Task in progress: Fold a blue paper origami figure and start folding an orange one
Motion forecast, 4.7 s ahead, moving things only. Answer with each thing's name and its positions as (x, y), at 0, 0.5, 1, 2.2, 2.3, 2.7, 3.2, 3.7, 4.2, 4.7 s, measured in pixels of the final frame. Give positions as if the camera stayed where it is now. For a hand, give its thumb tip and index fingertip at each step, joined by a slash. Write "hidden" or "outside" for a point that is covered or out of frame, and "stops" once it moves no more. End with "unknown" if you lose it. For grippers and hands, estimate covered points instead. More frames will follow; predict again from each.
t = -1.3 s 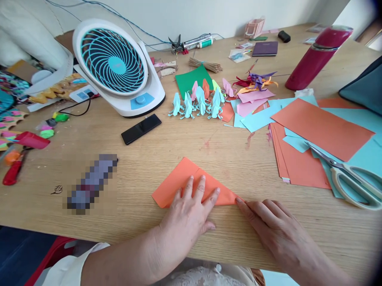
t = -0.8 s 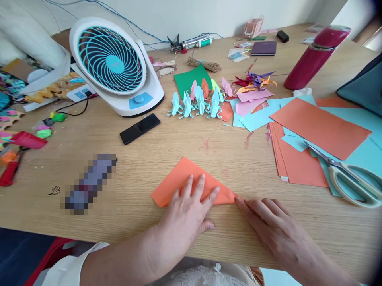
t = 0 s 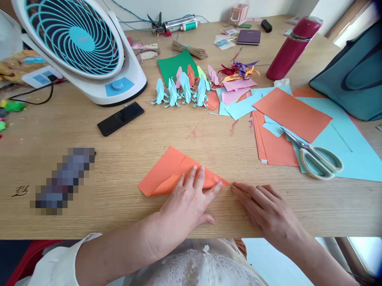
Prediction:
left hand: (210, 220)/(220, 180) (210, 218)/(221, 180) (217, 222)/(220, 181) (217, 222)/(214, 185) (217, 224)/(214, 185) (217, 226)/(214, 184) (218, 228)/(213, 185) (215, 229)/(215, 187) (212, 230)/(209, 189) (200, 233)/(195, 193)
right hand: (248, 203)/(232, 190) (236, 199)/(224, 186) (239, 198)/(222, 189) (225, 198)/(210, 181) (226, 198)/(210, 180) (227, 197)/(209, 182) (222, 193)/(210, 193) (208, 175)/(196, 175) (208, 176)/(189, 169) (208, 175)/(189, 170)

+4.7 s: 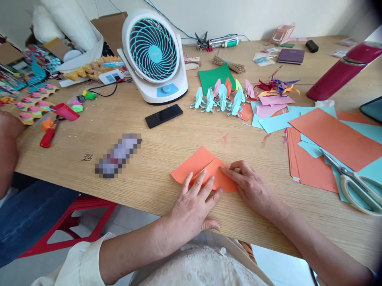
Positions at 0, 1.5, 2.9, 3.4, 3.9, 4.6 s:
folded orange paper sheet: (205, 168) (204, 173) (213, 200) (221, 199) (218, 131) (209, 156)
left hand: (221, 229)/(221, 191) (190, 222)/(185, 190) (203, 226)/(217, 221) (201, 200)/(211, 198) (204, 120)/(202, 123) (197, 129)/(196, 134)

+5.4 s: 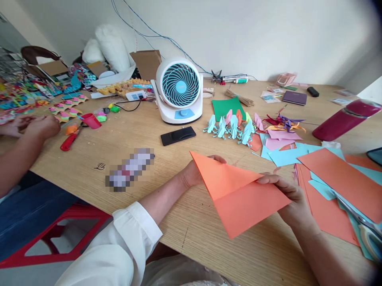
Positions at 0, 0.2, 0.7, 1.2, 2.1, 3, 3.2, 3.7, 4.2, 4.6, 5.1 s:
folded orange paper sheet: (239, 195) (249, 210) (240, 163) (243, 176) (232, 214) (238, 205) (238, 203) (237, 203) (240, 201) stops
left hand: (215, 157)/(222, 163) (217, 163)/(230, 176) (227, 170)/(227, 161) (235, 176)/(231, 173) (206, 220)/(221, 211) (215, 211)/(208, 214) (213, 205)/(207, 208) (216, 201)/(219, 194) (218, 224)/(235, 221) stops
right hand: (263, 190)/(260, 183) (268, 193)/(264, 192) (284, 175)/(259, 162) (258, 185)/(254, 183) (258, 240)/(239, 217) (257, 226)/(252, 227) (254, 213)/(259, 220) (254, 210)/(249, 211) (253, 211)/(248, 210) (264, 217)/(253, 215) (269, 234)/(253, 220)

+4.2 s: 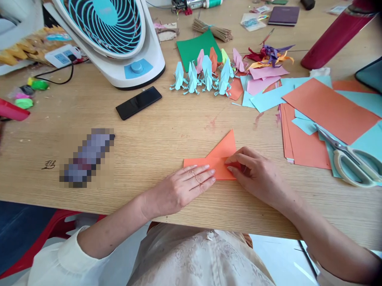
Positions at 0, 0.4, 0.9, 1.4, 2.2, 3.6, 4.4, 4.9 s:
folded orange paper sheet: (219, 161) (220, 161) (221, 161) (221, 161) (221, 160) (213, 195) (213, 199) (219, 178)
left hand: (198, 190)/(215, 182) (197, 190)/(215, 181) (197, 189)/(216, 181) (198, 190)/(216, 182) (197, 189)/(218, 182) (196, 238)/(205, 222) (186, 179)/(193, 181) (206, 164)/(205, 167)
right hand: (234, 167)/(228, 167) (243, 170)/(232, 171) (249, 184)/(233, 176) (248, 188)/(231, 179) (236, 192)/(224, 182) (230, 240)/(219, 221) (224, 180)/(217, 184) (221, 164)/(216, 170)

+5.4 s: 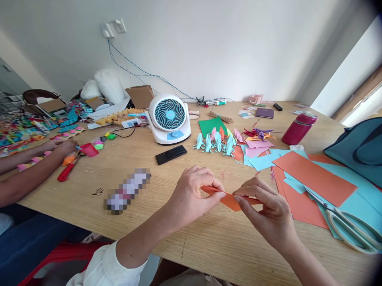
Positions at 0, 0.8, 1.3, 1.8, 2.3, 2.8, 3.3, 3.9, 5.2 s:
folded orange paper sheet: (230, 200) (234, 195) (234, 195) (234, 192) (229, 194) (222, 190) (216, 195) (223, 211) (217, 191)
left hand: (223, 192)/(224, 196) (218, 183)/(216, 186) (216, 181)/(215, 185) (215, 177)/(216, 183) (225, 190)/(228, 195) (201, 175)/(201, 181) (208, 160)/(204, 166) (231, 179)/(227, 180) (228, 216)/(241, 224)
right hand: (238, 197)/(234, 200) (245, 194)/(242, 196) (244, 194)/(242, 195) (245, 190)/(242, 191) (233, 192)/(230, 196) (250, 192)/(247, 195) (244, 197)/(249, 207) (229, 185)/(233, 198) (236, 183)/(220, 196)

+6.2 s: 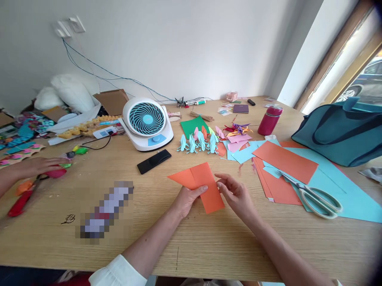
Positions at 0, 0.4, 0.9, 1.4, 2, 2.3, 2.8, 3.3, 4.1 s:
folded orange paper sheet: (202, 181) (192, 179) (188, 176) stops
white-handled scissors: (307, 191) (307, 191) (309, 192) (279, 213) (211, 239) (209, 235) (207, 226) (207, 223) (213, 230)
left hand: (209, 186)/(207, 177) (202, 185)/(200, 176) (195, 181)/(196, 175) (191, 176)/(192, 172) (188, 173)/(190, 171) (189, 174)/(191, 170) (191, 175)/(194, 172) (200, 184)/(200, 182) (199, 188)/(200, 182)
right hand: (219, 182)/(215, 177) (282, 189)/(281, 180) (311, 197)/(315, 193) (279, 222)/(275, 212) (224, 246)/(211, 259) (225, 241)/(210, 252) (223, 229)/(206, 242) (221, 225)/(205, 237) (223, 235)/(213, 250)

